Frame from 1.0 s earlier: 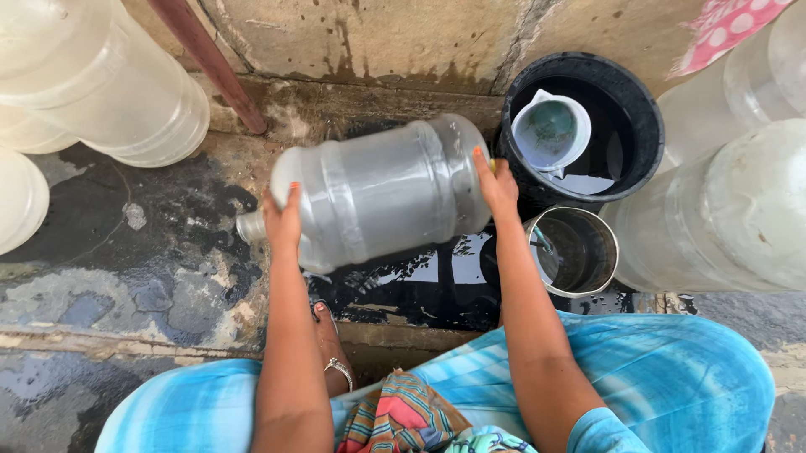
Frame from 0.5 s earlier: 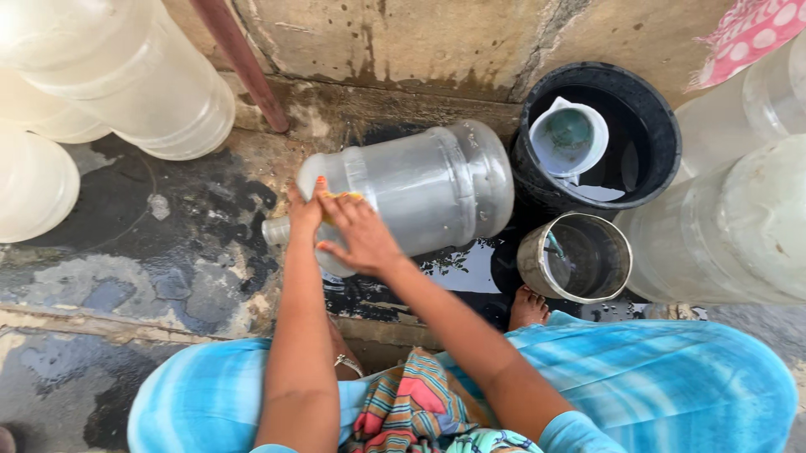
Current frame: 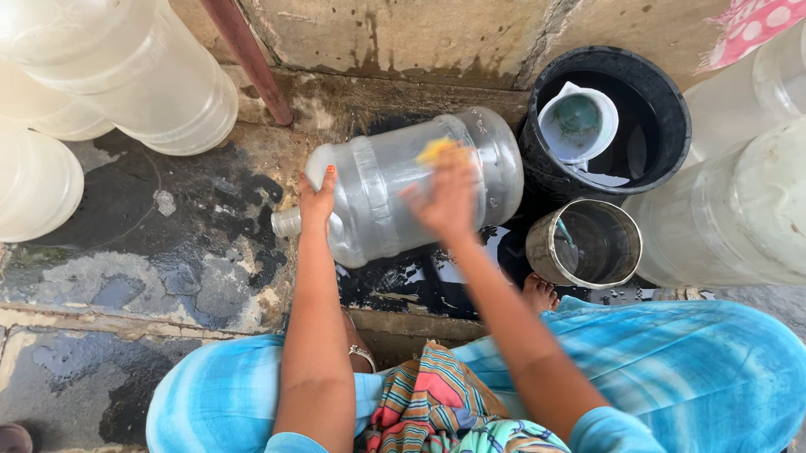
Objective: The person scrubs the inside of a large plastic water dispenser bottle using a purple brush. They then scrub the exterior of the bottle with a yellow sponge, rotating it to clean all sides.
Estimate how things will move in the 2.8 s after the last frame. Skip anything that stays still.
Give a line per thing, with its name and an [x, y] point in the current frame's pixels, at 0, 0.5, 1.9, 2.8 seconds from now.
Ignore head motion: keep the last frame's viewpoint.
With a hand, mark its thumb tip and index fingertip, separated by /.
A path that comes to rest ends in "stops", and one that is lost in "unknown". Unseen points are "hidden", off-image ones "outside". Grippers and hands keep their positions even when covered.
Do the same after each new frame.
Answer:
yellow sponge: [438, 152] [491, 168] [475, 145] [517, 166]
left hand: [333, 171]/[299, 173] [325, 170]/[299, 167] [323, 171]/[291, 177] [310, 199]/[291, 196]
right hand: [405, 190]/[440, 151] [452, 201]/[493, 165] [426, 177]/[469, 148] [489, 168]/[510, 174]

